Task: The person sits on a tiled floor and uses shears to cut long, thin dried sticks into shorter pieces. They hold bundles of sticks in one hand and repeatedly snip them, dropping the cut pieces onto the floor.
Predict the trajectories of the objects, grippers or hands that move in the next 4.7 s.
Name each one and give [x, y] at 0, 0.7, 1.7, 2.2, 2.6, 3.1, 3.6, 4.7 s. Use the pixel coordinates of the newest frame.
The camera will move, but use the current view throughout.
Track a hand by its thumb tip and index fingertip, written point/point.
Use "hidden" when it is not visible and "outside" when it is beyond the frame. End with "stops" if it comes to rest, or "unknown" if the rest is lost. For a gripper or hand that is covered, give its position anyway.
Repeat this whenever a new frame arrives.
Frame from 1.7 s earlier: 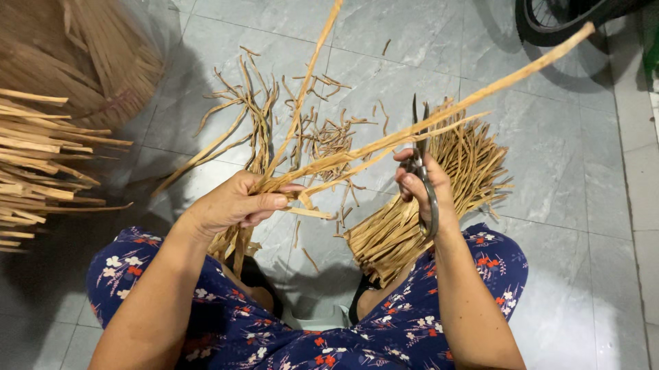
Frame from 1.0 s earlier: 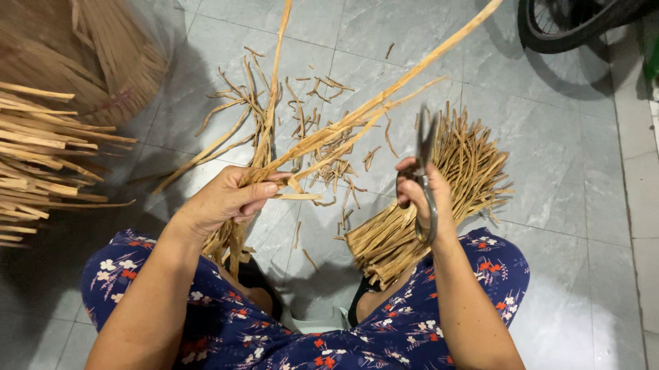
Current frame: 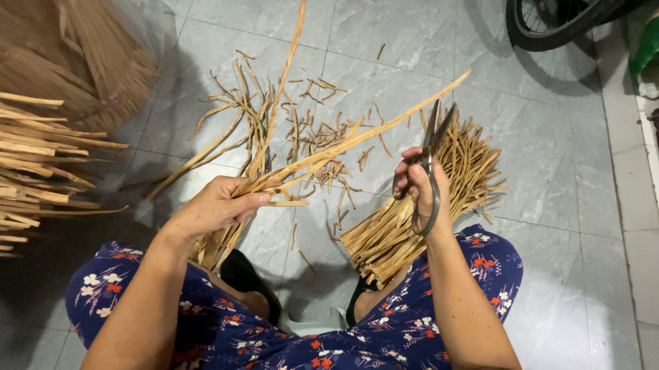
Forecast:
metal shears: [427, 164] [429, 160] [396, 169] [389, 169] [400, 168] [344, 202] [360, 173] [412, 157]
bunch of dried sticks: [268, 185] [266, 191] [268, 229] [268, 238] [261, 204] [191, 165] [221, 169] [188, 174]
left hand: [267, 199]/[278, 197] [262, 208]/[251, 220] [267, 246]/[270, 247] [270, 252]/[270, 255] [262, 219]/[271, 219] [202, 152]/[224, 145] [238, 175]/[253, 172] [206, 180]/[216, 178]
right hand: [411, 165]/[406, 155] [411, 170]/[410, 161] [383, 181]/[380, 168] [376, 183]/[373, 174] [387, 174]/[384, 167] [334, 212]/[328, 208] [344, 174]/[340, 166] [383, 168]/[400, 145]

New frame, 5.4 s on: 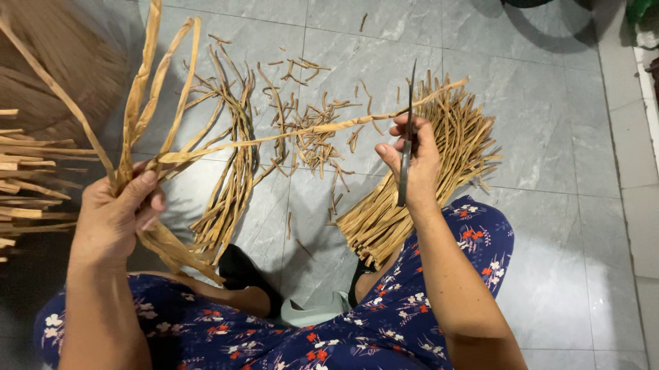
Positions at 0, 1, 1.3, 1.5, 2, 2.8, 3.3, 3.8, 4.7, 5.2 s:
metal shears: [408, 136] [390, 144] [315, 179] [290, 188] [370, 155] [565, 154] [598, 171] [544, 160] [475, 128] [467, 125]
bunch of dried sticks: [128, 175] [125, 169] [214, 164] [245, 157] [353, 164] [426, 128] [407, 189] hidden hidden hidden
bunch of dried sticks: hidden hidden hidden hidden hidden hidden hidden hidden [246, 165] [226, 158]
left hand: [151, 174]/[159, 171] [137, 158]/[148, 159] [212, 131]/[227, 132] [231, 123]/[250, 122] [352, 185]/[338, 142] [436, 133]/[431, 107] [408, 222]/[393, 200] [402, 232]/[391, 201] [239, 213]/[234, 206] [241, 183]/[233, 181]
right hand: [376, 147]/[398, 121] [367, 151]/[372, 134] [301, 203]/[300, 165] [280, 227]/[287, 178] [343, 168]/[346, 161] [563, 148]/[556, 142] [602, 172]/[593, 157] [563, 158]/[549, 152] [484, 121]/[472, 121] [472, 118]/[461, 116]

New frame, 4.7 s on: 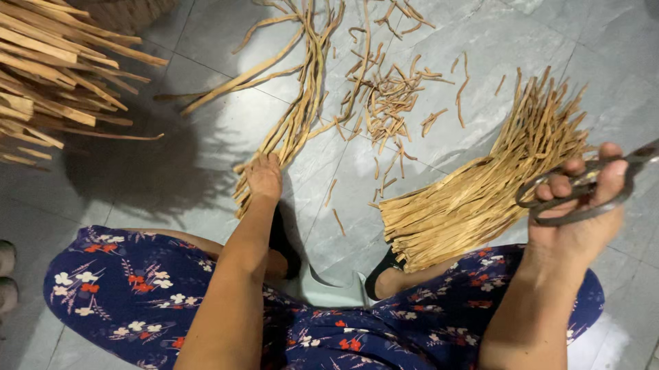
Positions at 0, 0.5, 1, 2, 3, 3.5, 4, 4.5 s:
metal shears: [602, 177] [593, 170] [590, 179] [456, 181] [397, 188] [337, 244] [323, 255] [430, 210]
bunch of dried sticks: [293, 118] [279, 109] [293, 141] [326, 109] [361, 117] [308, 124] [296, 123] [312, 122]
left hand: [273, 166]/[271, 159] [288, 142]/[280, 137] [273, 181]/[268, 168] [347, 110]/[352, 115] [387, 121]/[392, 128] [318, 23]/[330, 28] [308, 42]/[340, 58] [335, 121]/[354, 125]
right hand: [622, 173]/[602, 167] [606, 165]/[590, 156] [618, 166]/[596, 162] [421, 184]/[444, 160] [374, 200]/[388, 181] [328, 262]/[330, 243] [335, 278]/[329, 263] [400, 230]/[413, 197]

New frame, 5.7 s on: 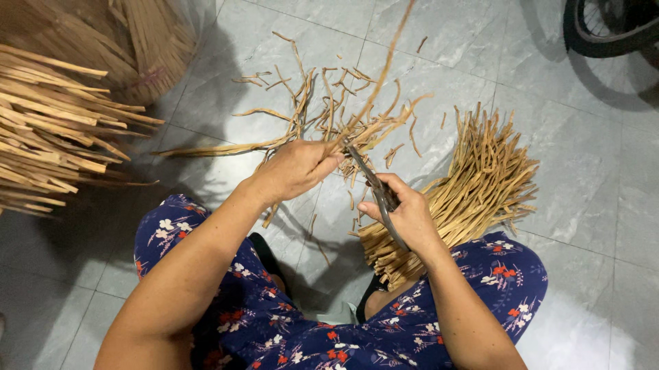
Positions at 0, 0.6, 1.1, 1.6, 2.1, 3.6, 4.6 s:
metal shears: [377, 190] [375, 192] [373, 190] [374, 192] [399, 187] [416, 179] [414, 168]
bunch of dried sticks: [324, 149] [325, 151] [326, 151] [327, 154] [298, 150] [320, 178] [279, 147]
left hand: [340, 159]/[334, 160] [338, 161]/[333, 164] [337, 164]/[329, 166] [338, 164]/[339, 161] [309, 154]/[314, 157] [336, 191]/[327, 182] [289, 150]/[299, 154]
right hand: [360, 206]/[371, 184] [357, 210]/[368, 186] [356, 208]/[370, 185] [357, 209]/[368, 188] [377, 198]/[385, 174] [394, 191]/[403, 177] [396, 176]/[396, 166]

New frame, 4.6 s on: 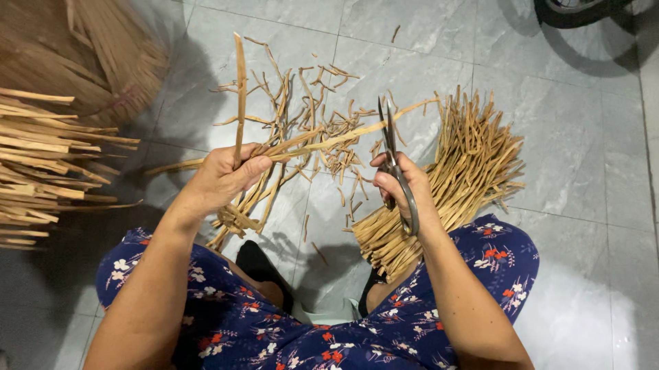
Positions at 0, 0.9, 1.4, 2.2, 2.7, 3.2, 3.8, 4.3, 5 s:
metal shears: [393, 164] [374, 175] [335, 185] [639, 189] [614, 176] [565, 186] [510, 166] [491, 152] [514, 152]
bunch of dried sticks: [257, 159] [268, 141] [317, 151] [469, 169] [431, 196] hidden hidden hidden hidden
bunch of dried sticks: [273, 180] [273, 180] [273, 180] [273, 180] [273, 180] [273, 180] [266, 148] [256, 150] [281, 163]
left hand: [267, 161]/[279, 164] [279, 128]/[292, 139] [297, 114]/[327, 111] [467, 187]/[460, 158] [427, 232]/[417, 205] [396, 218]/[386, 197] [222, 178]/[212, 160] [226, 177]/[220, 176] [284, 209]/[273, 207]
right hand: [377, 174]/[376, 164] [349, 194]/[358, 165] [321, 208]/[336, 176] outside/[653, 156] [623, 161]/[607, 157] [596, 169]/[575, 169] [526, 144]/[515, 146] [496, 136]/[491, 137] [520, 140]/[507, 143]

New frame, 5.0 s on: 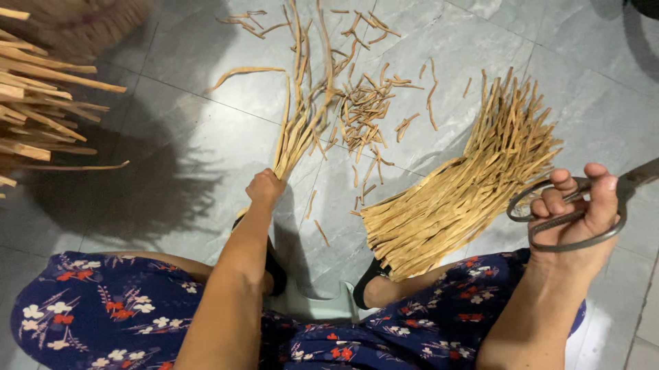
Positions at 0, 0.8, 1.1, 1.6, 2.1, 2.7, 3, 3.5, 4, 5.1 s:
metal shears: [595, 197] [496, 243] [508, 243] [508, 241] [453, 219] [495, 229] [432, 200] [362, 247] [330, 277] [422, 208]
bunch of dried sticks: [293, 139] [315, 124] [356, 132] [377, 130] [372, 116] [379, 131] [378, 124] [321, 124] [291, 116] [352, 158]
left hand: [283, 178]/[271, 173] [309, 59]/[316, 54] [378, 119]/[382, 121] [409, 134]/[408, 133] [404, 130]/[405, 103] [409, 133]/[410, 144] [402, 135]/[404, 132] [334, 44]/[332, 47] [305, 37]/[324, 52] [371, 152]/[356, 178]
right hand: [611, 186]/[589, 183] [449, 243]/[476, 201] [462, 241]/[495, 199] [460, 243]/[500, 196] [413, 203]/[452, 192] [465, 212]/[480, 185] [385, 210]/[416, 185] [333, 253]/[352, 233] [314, 294]/[323, 267] [392, 225]/[421, 196]

